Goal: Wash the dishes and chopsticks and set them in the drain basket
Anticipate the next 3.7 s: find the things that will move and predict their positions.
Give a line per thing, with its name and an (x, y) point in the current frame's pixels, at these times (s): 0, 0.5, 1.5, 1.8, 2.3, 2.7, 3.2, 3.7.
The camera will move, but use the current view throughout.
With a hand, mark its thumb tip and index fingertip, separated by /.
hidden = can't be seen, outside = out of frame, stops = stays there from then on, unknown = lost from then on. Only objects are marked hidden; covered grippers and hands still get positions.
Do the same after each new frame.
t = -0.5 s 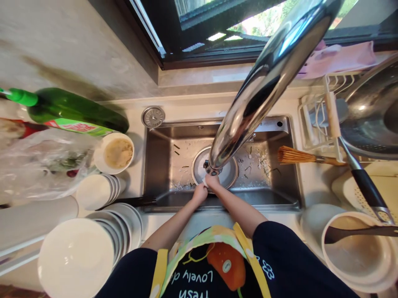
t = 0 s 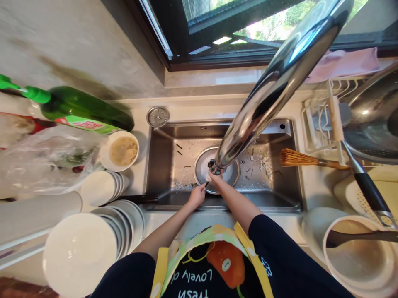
dark chopsticks: (206, 185) (204, 187) (161, 195) (152, 198) (138, 198) (135, 199) stops
white bowl with brown sauce residue: (120, 151) (120, 151) (120, 151) (120, 151) (120, 151) (121, 153) (127, 153) (154, 159)
left hand: (204, 189)/(209, 184) (200, 198)/(206, 193) (179, 195)/(179, 195) (160, 195)/(165, 194) (151, 195)/(152, 191) (156, 198)/(153, 192) (157, 189)/(156, 182) (144, 169)/(150, 161)

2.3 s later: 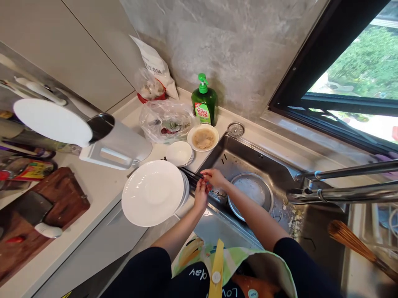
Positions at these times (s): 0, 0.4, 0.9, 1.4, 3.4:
white bowl with brown sauce residue: (203, 138) (203, 139) (205, 141) (221, 156) (234, 168)
left hand: (205, 181)/(204, 178) (209, 186)/(204, 179) (215, 179)/(213, 174) (213, 159)/(217, 156) (235, 176)/(234, 164)
right hand: (205, 175)/(201, 174) (210, 145)/(210, 145) (212, 147)/(211, 144) (229, 162)/(228, 160) (264, 192)/(264, 190)

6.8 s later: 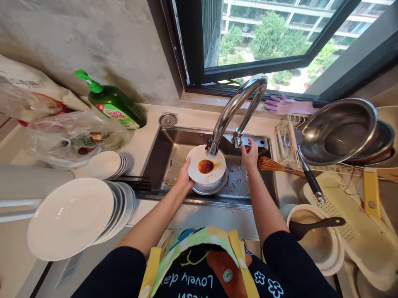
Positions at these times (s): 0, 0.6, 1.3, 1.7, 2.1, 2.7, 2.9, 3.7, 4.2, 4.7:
white bowl with brown sauce residue: (206, 165) (205, 163) (211, 165) (215, 169) (216, 168) (213, 166) (212, 166) (211, 163) (203, 164) (172, 165)
left hand: (191, 157)/(198, 155) (189, 154)/(199, 154) (198, 156)/(204, 154) (200, 160)/(208, 159) (202, 158)/(208, 158) (197, 159)/(205, 156) (196, 159)/(205, 157) (194, 157)/(203, 155) (187, 161)/(194, 159) (166, 166)/(167, 165)
right hand: (243, 147)/(245, 142) (239, 143)/(237, 146) (221, 163)/(214, 160) (214, 176)/(213, 172) (219, 171)/(215, 172) (208, 176)/(201, 170) (211, 180)/(206, 180) (240, 147)/(241, 146) (239, 148)/(243, 149) (228, 171)/(228, 170)

